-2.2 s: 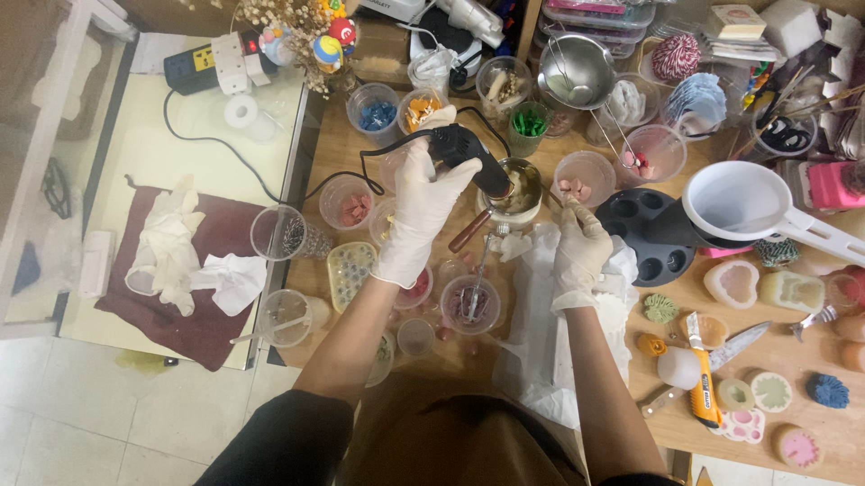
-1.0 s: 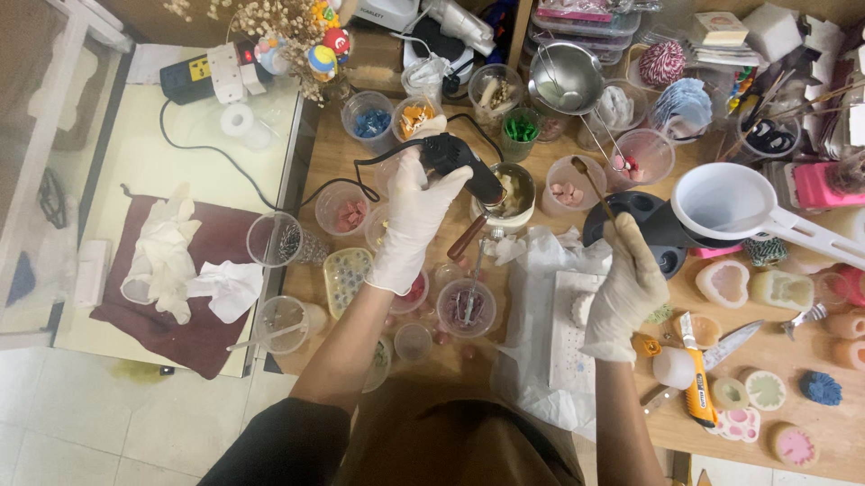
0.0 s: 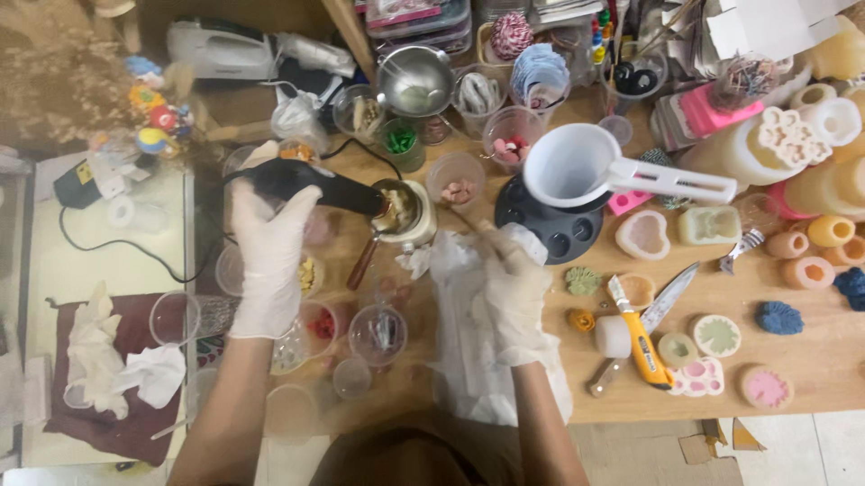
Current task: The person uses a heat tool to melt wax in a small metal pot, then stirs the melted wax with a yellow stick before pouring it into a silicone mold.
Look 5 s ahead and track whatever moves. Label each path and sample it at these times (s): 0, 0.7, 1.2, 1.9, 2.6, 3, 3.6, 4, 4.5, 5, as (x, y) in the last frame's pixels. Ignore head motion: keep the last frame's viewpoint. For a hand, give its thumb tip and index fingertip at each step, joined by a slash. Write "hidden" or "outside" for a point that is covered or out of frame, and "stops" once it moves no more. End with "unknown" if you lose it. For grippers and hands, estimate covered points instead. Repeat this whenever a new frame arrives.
black heat gun: (314, 185) (334, 184) (327, 179) (306, 189) (306, 194) (302, 195) (308, 196) (312, 197) (322, 196) (323, 196)
gold stirring spoon: (465, 221) (444, 192) (432, 175) (435, 216) (434, 214) (419, 214) (422, 215) (425, 220) (433, 222) (438, 221)
left hand: (314, 191)/(271, 147) (336, 190)/(304, 165) (332, 188)/(296, 160) (316, 194)/(286, 164) (316, 201)/(286, 180) (313, 200)/(279, 176) (320, 202)/(285, 174) (325, 207)/(287, 166) (333, 208)/(299, 167) (336, 208)/(299, 168)
right hand: (485, 245)/(482, 226) (441, 173)/(445, 175) (436, 177)/(445, 176) (448, 221)/(454, 206) (441, 223)/(444, 219) (433, 225)/(425, 215) (432, 211)/(424, 201) (432, 227)/(428, 215) (443, 225)/(440, 217) (451, 227)/(449, 221)

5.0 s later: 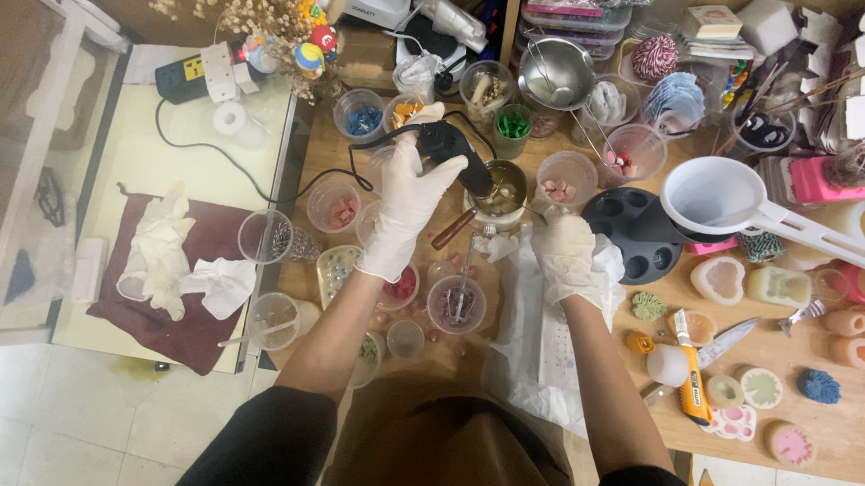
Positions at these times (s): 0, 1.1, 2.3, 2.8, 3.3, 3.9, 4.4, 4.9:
black heat gun: (454, 150) (455, 149) (455, 151) (461, 155) (445, 150) (181, 162) (165, 167) (191, 170)
left hand: (463, 165)/(441, 115) (463, 163)/(442, 116) (464, 164)/(443, 116) (471, 169)/(454, 118) (450, 158)/(427, 109) (124, 203)/(142, 193) (112, 193)/(140, 184) (139, 202)/(170, 198)
right hand: (537, 213)/(535, 208) (545, 216)/(546, 214) (550, 199)/(549, 191) (507, 205)/(528, 157) (539, 201)/(554, 172) (553, 230)/(567, 207) (503, 226)/(513, 206) (516, 241)/(524, 228)

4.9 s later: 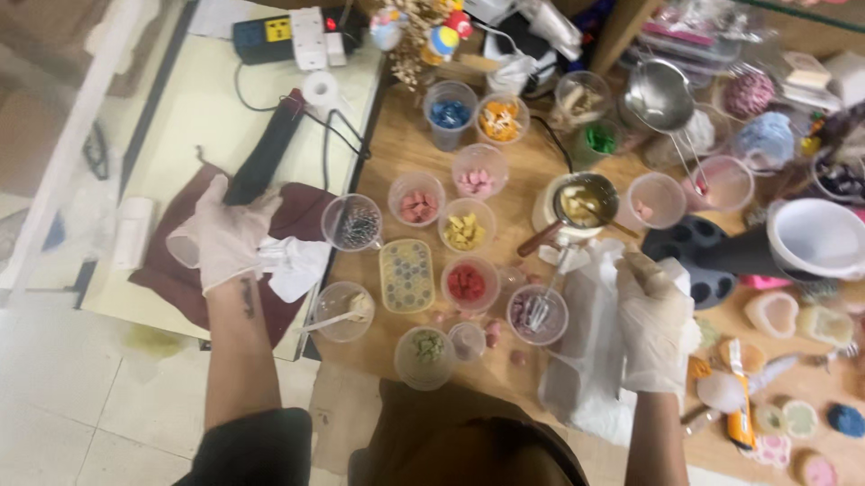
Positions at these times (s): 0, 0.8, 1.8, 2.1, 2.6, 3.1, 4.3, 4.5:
small metal pot with wooden handle: (585, 201) (585, 201) (585, 201) (585, 201) (585, 201) (585, 201) (589, 195) (608, 178)
gold stirring spoon: (612, 223) (612, 223) (612, 223) (612, 223) (612, 223) (612, 223) (612, 223) (641, 205)
cream fluted tart mold: (655, 341) (673, 343) (826, 397) (815, 389) stops
translucent white cylindrical silicone mold: (720, 392) (720, 392) (720, 392) (720, 392) (763, 377) (673, 330) stops
left hand: (219, 176)/(244, 176) (478, 237)/(486, 234) (678, 345)/(678, 343) (701, 369)/(700, 358) (671, 353)/(667, 348) (569, 281)/(552, 253) (554, 232)/(550, 245) (568, 223)/(567, 236)
right hand: (625, 270)/(631, 258) (665, 356)/(727, 317) (816, 389)/(834, 388) (790, 391)/(813, 391) (764, 397)/(796, 378) (714, 371)/(730, 350) (752, 358)/(753, 343) (752, 350)/(758, 331)

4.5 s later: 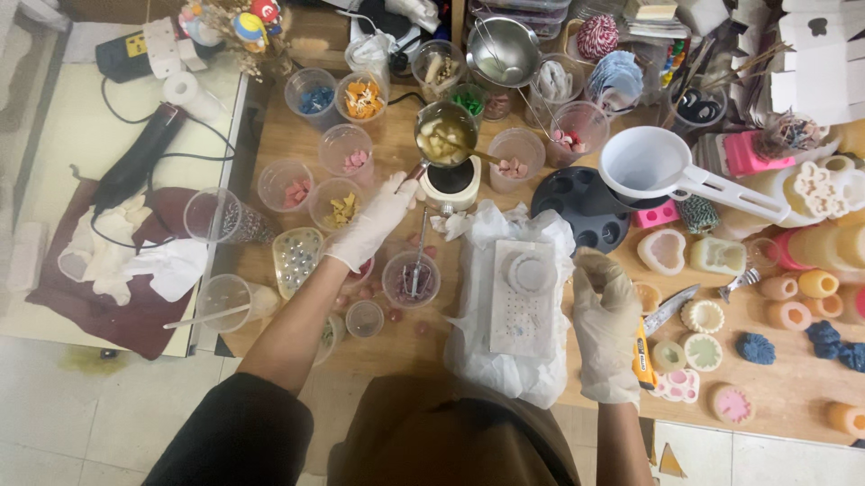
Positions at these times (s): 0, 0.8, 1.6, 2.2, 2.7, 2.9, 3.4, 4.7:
small metal pot with wooden handle: (446, 135) (511, 232) (525, 235) (525, 234) (527, 235) (531, 235) (534, 234) (537, 231)
gold stirring spoon: (481, 155) (549, 214) (575, 256) stops
left hand: (412, 184)/(419, 198) (444, 278)/(447, 291) (463, 270)/(459, 257) (458, 272)/(458, 258) (468, 268)/(465, 255) (465, 272)/(468, 253) (471, 270)/(476, 245) (465, 273)/(464, 255)
right hand: (576, 274)/(581, 255) (583, 207)/(579, 196) (632, 268)/(617, 261) (618, 268)/(606, 259) (619, 267)/(607, 260) (620, 266)/(611, 259) (620, 267)/(610, 260) (623, 260)/(615, 255)

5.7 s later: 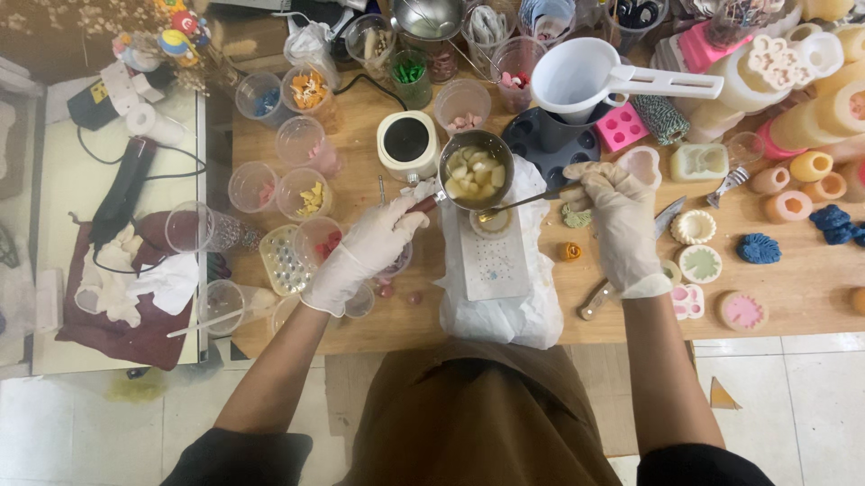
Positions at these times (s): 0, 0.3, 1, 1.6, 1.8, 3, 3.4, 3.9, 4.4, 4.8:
small metal pot with wooden handle: (476, 170) (475, 162) (459, 160) (475, 182) (473, 186) (464, 179) (458, 177) (463, 181) stops
gold stirring spoon: (530, 200) (578, 185) (551, 191) (535, 187) (526, 191) (520, 191) (542, 193) (519, 191) (539, 197) (521, 191)
left hand: (420, 215)/(428, 203) (416, 212)/(423, 220) (406, 215)/(413, 223) (420, 233)/(421, 233) (421, 234)/(418, 232) (414, 231)/(413, 222) (411, 229)/(412, 229) (413, 231)/(412, 226) (413, 230)/(414, 227) (415, 230)/(417, 219)
right hand: (588, 176)/(576, 174) (644, 169)/(637, 166) (606, 177)/(596, 171) (583, 163)/(573, 166) (582, 167)/(571, 168) (576, 171)/(569, 171) (600, 187)/(591, 181) (560, 177)/(550, 175) (602, 190)/(593, 182) (562, 179)/(552, 177)

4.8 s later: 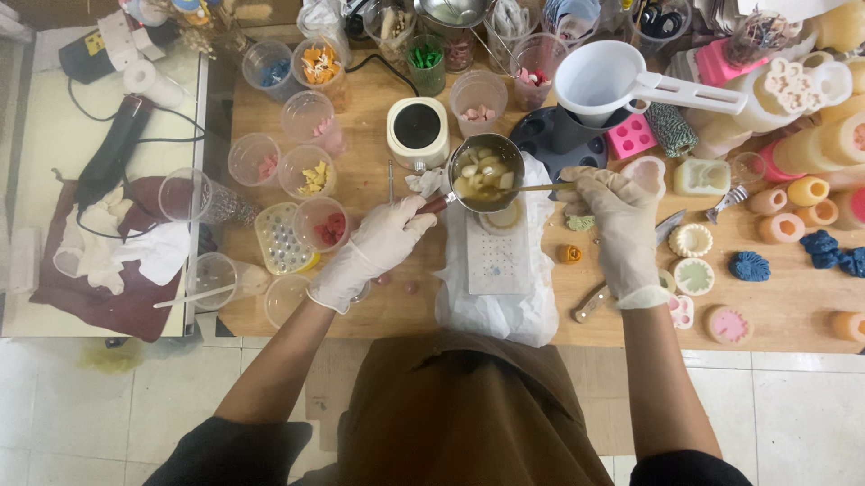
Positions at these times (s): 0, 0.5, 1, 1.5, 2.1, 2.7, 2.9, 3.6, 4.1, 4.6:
small metal pot with wooden handle: (487, 173) (476, 158) (395, 128) (310, 158) (342, 142) (357, 141) (362, 141) (381, 160) (371, 149) (362, 141)
gold stirring spoon: (539, 188) (522, 168) (442, 125) (355, 138) (395, 121) (406, 112) (409, 112) (387, 101) (350, 96) (337, 91)
small crumpled white tissue: (424, 184) (424, 184) (424, 184) (425, 187) (404, 153) (409, 175) (403, 179) (434, 148) (419, 162) (407, 137)
left hand: (430, 218)/(430, 207) (419, 208)/(427, 218) (344, 200)/(358, 213) (272, 235)/(293, 243) (299, 230)/(320, 240) (332, 231)/(349, 241) (339, 233)/(353, 240) (359, 245)/(371, 247) (351, 236)/(364, 239) (349, 232)/(366, 237)
right hand: (583, 180)/(572, 176) (572, 167)/(557, 152) (510, 174)/(502, 163) (434, 204)/(423, 189) (407, 145)/(393, 129) (404, 194)/(392, 143) (384, 204)/(412, 126) (424, 177)/(404, 121) (413, 201)/(418, 143) (394, 192)/(419, 115)

